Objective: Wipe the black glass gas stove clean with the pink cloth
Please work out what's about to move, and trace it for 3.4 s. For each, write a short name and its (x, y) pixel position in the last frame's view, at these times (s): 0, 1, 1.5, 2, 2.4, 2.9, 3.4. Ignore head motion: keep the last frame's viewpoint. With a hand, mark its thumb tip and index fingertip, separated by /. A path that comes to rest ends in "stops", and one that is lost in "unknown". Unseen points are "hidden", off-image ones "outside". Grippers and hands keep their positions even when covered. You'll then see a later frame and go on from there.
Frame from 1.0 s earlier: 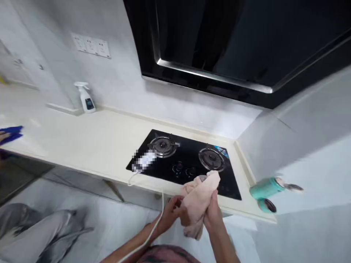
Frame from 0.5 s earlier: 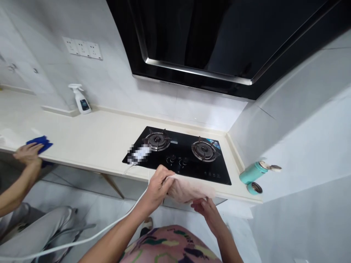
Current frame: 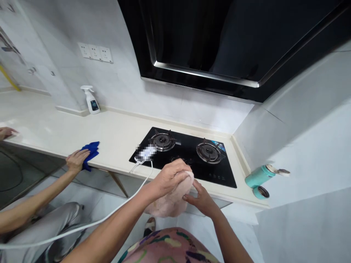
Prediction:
pink cloth: (173, 199) (182, 201) (185, 181) (182, 166) (179, 178) (178, 177) (176, 174)
left hand: (187, 173)/(191, 176) (157, 191)/(153, 191) (160, 159)/(159, 161) (162, 143)/(163, 145) (156, 185)/(156, 185) (157, 174)/(155, 172) (164, 173)/(161, 176)
right hand: (182, 197)/(182, 181) (213, 192)/(216, 195) (225, 169)/(228, 171) (211, 157)/(212, 158) (201, 199)/(201, 197) (194, 183)/(198, 184) (183, 173)/(185, 174)

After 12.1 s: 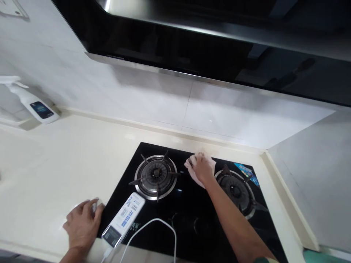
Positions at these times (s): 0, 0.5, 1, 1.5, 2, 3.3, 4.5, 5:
pink cloth: (199, 169) (193, 185) (207, 166) (197, 197) (220, 223) (190, 245) (163, 221) (166, 218)
white power bank: (124, 219) (124, 219) (124, 219) (124, 219) (124, 219) (129, 215) (100, 212) (96, 216)
left hand: (99, 202)/(97, 201) (99, 202)/(97, 200) (100, 201)/(98, 200) (101, 200)/(97, 199) (101, 199)/(98, 198) (114, 213)/(111, 201) (104, 219)/(98, 200) (57, 197)/(59, 195)
right hand: (191, 165)/(194, 156) (184, 181)/(188, 171) (203, 160)/(207, 158) (197, 201)/(193, 190) (220, 229)/(213, 217) (182, 254)/(183, 236) (165, 210)/(168, 200) (169, 208)/(171, 198)

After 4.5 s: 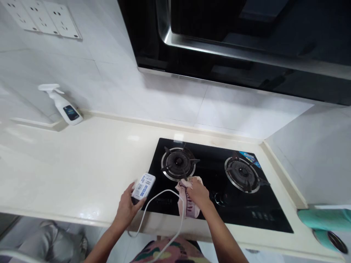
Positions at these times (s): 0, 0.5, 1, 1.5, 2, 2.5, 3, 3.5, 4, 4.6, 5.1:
pink cloth: (189, 197) (191, 195) (203, 179) (204, 160) (188, 146) (155, 152) (158, 152) (155, 167) (157, 146) (188, 142) (208, 168)
left hand: (143, 196)/(134, 183) (101, 182)/(98, 182) (99, 183)/(97, 183) (101, 183)/(96, 181) (99, 185)/(95, 185) (100, 186)/(95, 186) (102, 186)/(96, 185) (102, 186)/(97, 184) (102, 186)/(96, 185) (102, 185)/(96, 185) (103, 182)/(96, 183)
right hand: (190, 188)/(190, 182) (192, 187)/(192, 180) (205, 172)/(203, 167) (201, 154)/(199, 150) (184, 143)/(179, 141) (154, 156)/(150, 153) (153, 157)/(148, 154) (157, 175)/(150, 174) (153, 148)/(151, 145) (188, 146)/(187, 142) (205, 173)/(204, 167)

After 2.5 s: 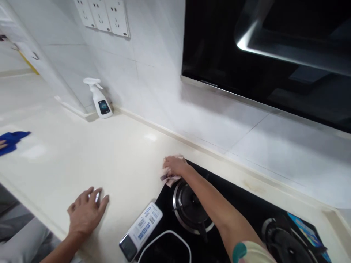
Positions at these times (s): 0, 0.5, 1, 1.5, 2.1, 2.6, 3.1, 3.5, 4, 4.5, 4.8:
pink cloth: (172, 171) (175, 173) (167, 193) (175, 165) (213, 171) (235, 221) (220, 254) outside (175, 242) outside outside
left hand: (105, 195)/(101, 191) (107, 196)/(102, 191) (107, 196)/(103, 190) (107, 197)/(102, 191) (107, 196)/(103, 191) (109, 193)/(103, 189) stops
right hand: (169, 176)/(165, 170) (168, 178)/(163, 171) (167, 205)/(159, 200) (171, 166)/(169, 161) (212, 176)/(211, 169) (230, 227)/(230, 215) outside/(204, 258) outside/(169, 260) outside/(162, 238) outside outside

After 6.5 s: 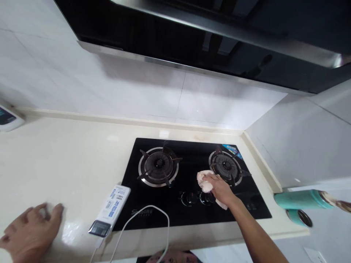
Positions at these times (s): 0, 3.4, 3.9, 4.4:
pink cloth: (211, 187) (231, 208) (187, 222) (200, 242)
right hand: (214, 188)/(202, 179) (224, 207)/(228, 198) (177, 228)/(182, 209) (201, 228)/(202, 216)

